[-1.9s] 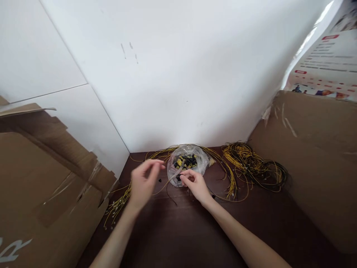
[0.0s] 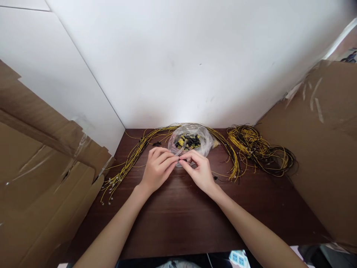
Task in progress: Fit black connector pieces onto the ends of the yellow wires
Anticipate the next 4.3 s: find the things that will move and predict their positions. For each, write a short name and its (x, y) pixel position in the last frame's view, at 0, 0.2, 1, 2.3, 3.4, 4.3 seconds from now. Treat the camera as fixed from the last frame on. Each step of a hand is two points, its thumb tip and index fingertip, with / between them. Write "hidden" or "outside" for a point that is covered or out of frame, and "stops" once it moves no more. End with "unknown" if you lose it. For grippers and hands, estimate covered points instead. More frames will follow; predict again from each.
yellow wire: (178, 161) (178, 160) (177, 160) (179, 160) (202, 168) (209, 158)
thin black wire: (175, 165) (172, 175) (173, 171) (168, 168) (173, 173) (171, 169)
left hand: (175, 163)/(180, 159) (173, 161)/(176, 160) (172, 161)/(176, 159) (178, 164)/(178, 148) (180, 166)/(181, 166) (178, 164)/(179, 164)
right hand: (182, 160)/(180, 160) (181, 162)/(179, 160) (181, 163)/(179, 156) (184, 162)/(180, 158) (242, 164)/(239, 162) (261, 152)/(257, 149)

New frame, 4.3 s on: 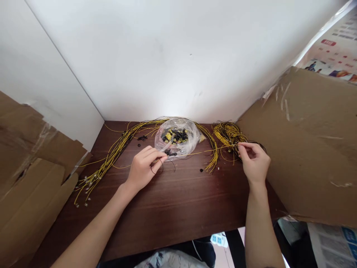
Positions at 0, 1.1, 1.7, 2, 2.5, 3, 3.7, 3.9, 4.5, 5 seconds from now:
yellow wire: (195, 153) (165, 144) (166, 149) (165, 149) (165, 145) (165, 145) (165, 149) (164, 151) (164, 153) (174, 161)
thin black wire: (157, 165) (130, 152) (135, 153) (135, 153) (136, 152) (136, 153) (136, 152) (135, 152) (135, 151) (148, 146)
small black connector: (166, 154) (135, 138) (138, 138) (138, 138) (137, 138) (137, 138) (135, 138) (135, 137) (135, 137) (143, 138)
left hand: (165, 158)/(166, 159) (135, 138)/(136, 139) (136, 139)/(136, 139) (137, 139)/(137, 139) (135, 138)/(135, 138) (136, 138)/(135, 138) (134, 137)/(133, 139) (134, 137)/(133, 138) (134, 137)/(134, 138) (141, 140)/(140, 141)
right hand: (241, 145)/(237, 143) (205, 136)/(203, 134) (197, 141)/(195, 139) (194, 143)/(192, 141) (192, 146)/(192, 139) (192, 146)/(193, 140) (194, 148)/(195, 140) (196, 145)/(194, 142) (191, 148)/(192, 149) (202, 140)/(200, 139)

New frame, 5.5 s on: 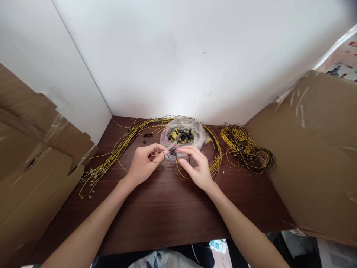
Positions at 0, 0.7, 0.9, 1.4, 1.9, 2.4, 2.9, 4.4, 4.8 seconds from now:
yellow wire: (181, 173) (177, 162) (174, 154) (181, 151) (160, 146) (160, 205) (165, 211) (181, 208) (181, 207)
thin black wire: (160, 157) (166, 167) (158, 162) (158, 180) (187, 146) (176, 162) (177, 167) (174, 175) (172, 175)
small black connector: (172, 151) (175, 159) (182, 153) (210, 138) (202, 143) (184, 152) (181, 152) (176, 157) (170, 152)
left hand: (167, 153)/(167, 154) (174, 161)/(173, 165) (167, 152)/(164, 160) (149, 160)/(141, 173) (151, 136)/(159, 143) (174, 160)/(181, 153) (177, 163)/(178, 163) (176, 161)/(180, 156) (169, 154)/(172, 153)
right hand: (180, 160)/(177, 152) (178, 161)/(175, 158) (185, 155)/(182, 152) (210, 141)/(209, 135) (206, 147)/(201, 140) (187, 153)/(187, 151) (182, 156)/(184, 149) (179, 162)/(180, 156) (182, 157)/(182, 155)

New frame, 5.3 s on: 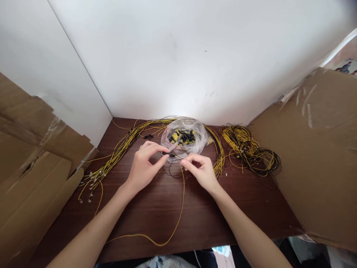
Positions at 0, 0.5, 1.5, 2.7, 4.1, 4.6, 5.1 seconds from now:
yellow wire: (181, 212) (174, 214) (163, 187) (166, 197) stops
thin black wire: (175, 175) (183, 150) (187, 143) (166, 157) (168, 158) (171, 160) (171, 161)
small black connector: (167, 153) (159, 146) (152, 141) (174, 158) (177, 161) (177, 165) (176, 165)
left hand: (167, 155)/(170, 153) (159, 150)/(160, 147) (154, 144)/(153, 142) (175, 162)/(175, 152) (173, 159)/(166, 157) (175, 162)/(168, 160) (176, 162)/(171, 162)
right hand: (182, 162)/(182, 168) (212, 152)/(215, 162) (246, 141)/(245, 150) (183, 162)/(179, 161) (180, 167)/(180, 161) (178, 169)/(178, 167) (176, 169)/(178, 168)

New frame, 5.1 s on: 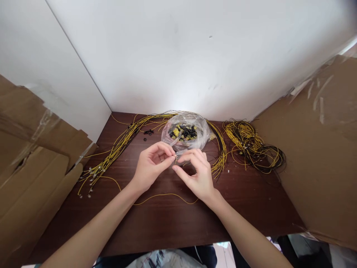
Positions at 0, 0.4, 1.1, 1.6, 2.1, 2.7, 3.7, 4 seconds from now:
thin black wire: (171, 157) (173, 157) (173, 160) (170, 159) (171, 160) (173, 160) (165, 151) (165, 151)
small black connector: (177, 162) (177, 158) (176, 159) (175, 159) (175, 160) (180, 159) (169, 154) (171, 158)
left hand: (177, 159)/(171, 158) (176, 158)/(173, 158) (175, 158)/(177, 161) (174, 159)/(174, 158) (172, 161)/(177, 156) (180, 161)/(182, 158) (164, 144)/(163, 144) (172, 157)/(167, 145)
right hand: (176, 166)/(178, 164) (179, 163)/(179, 166) (180, 160)/(176, 160) (178, 163)/(176, 160) (179, 163)/(178, 163) (183, 161)/(179, 158) (183, 160)/(182, 163) (181, 161)/(181, 166)

